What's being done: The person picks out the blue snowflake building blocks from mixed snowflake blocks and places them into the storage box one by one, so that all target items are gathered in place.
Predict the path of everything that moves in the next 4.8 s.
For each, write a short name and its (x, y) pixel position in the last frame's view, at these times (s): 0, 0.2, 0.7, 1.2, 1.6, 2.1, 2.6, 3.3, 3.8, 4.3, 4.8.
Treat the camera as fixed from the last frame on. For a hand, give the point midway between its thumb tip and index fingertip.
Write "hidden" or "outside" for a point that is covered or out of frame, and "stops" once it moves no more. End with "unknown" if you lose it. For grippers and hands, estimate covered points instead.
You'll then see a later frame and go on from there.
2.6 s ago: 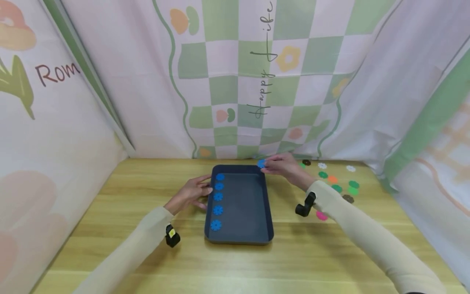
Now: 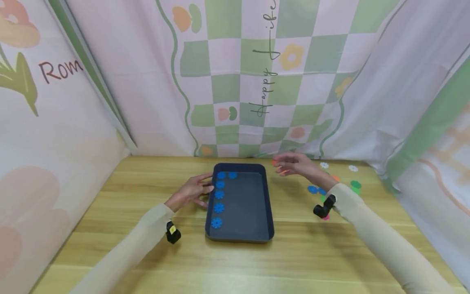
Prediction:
blue snowflake block: (313, 189) (313, 189) (313, 189) (313, 189) (313, 189) (311, 187) (307, 182) (284, 170) (255, 170) (236, 179) (232, 185)
right hand: (286, 161) (296, 164) (312, 172) (320, 182) (321, 186) (319, 186) (314, 184) (294, 166) (268, 167) (249, 176) (244, 182)

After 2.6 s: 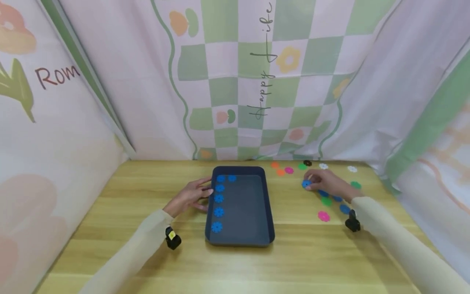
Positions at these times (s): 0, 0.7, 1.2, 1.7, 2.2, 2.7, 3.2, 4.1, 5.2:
blue snowflake block: (307, 184) (283, 171) (254, 172) (235, 181) (231, 187) stops
right hand: (314, 185) (293, 168) (267, 169) (248, 178) (243, 184) (247, 180) (268, 169) (317, 175) (331, 191)

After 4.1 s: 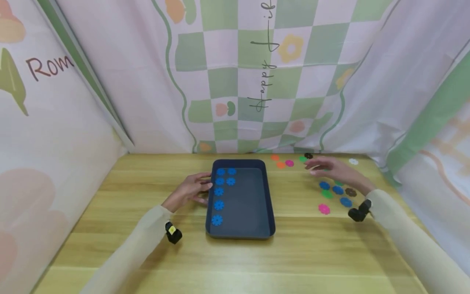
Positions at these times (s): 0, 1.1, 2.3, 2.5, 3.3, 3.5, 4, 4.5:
blue snowflake block: (325, 185) (323, 183) (306, 173) (299, 166) (245, 181) (239, 185) (232, 194) (233, 191)
right hand: (318, 169) (332, 184) (318, 169) (312, 164) (257, 179) (251, 182) (246, 191) (246, 188)

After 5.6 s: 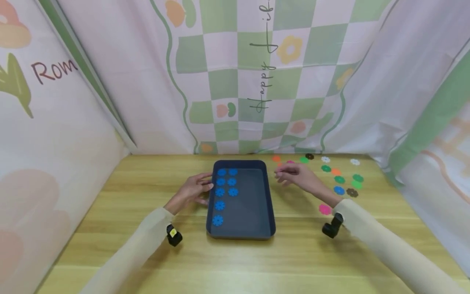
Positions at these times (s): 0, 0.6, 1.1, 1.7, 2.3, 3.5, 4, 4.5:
blue snowflake block: (339, 190) (339, 190) (339, 190) (338, 189) (334, 188) (307, 174) (282, 175) (248, 185)
right hand: (287, 173) (325, 173) (345, 188) (346, 190) (342, 188) (321, 172) (295, 175) (262, 183)

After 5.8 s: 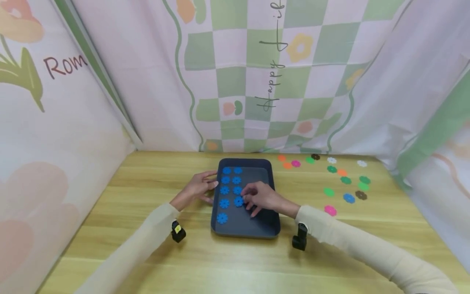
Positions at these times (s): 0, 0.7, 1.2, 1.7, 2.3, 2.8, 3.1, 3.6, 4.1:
right hand: (253, 197) (266, 185) (289, 176) (308, 179) (343, 185) (358, 194) (358, 197) (357, 197) (349, 194)

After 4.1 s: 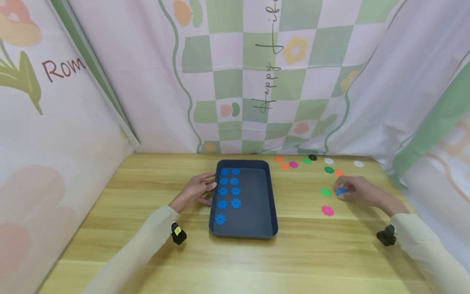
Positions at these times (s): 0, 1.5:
blue snowflake block: (341, 191) (251, 195)
right hand: (346, 194) (264, 191)

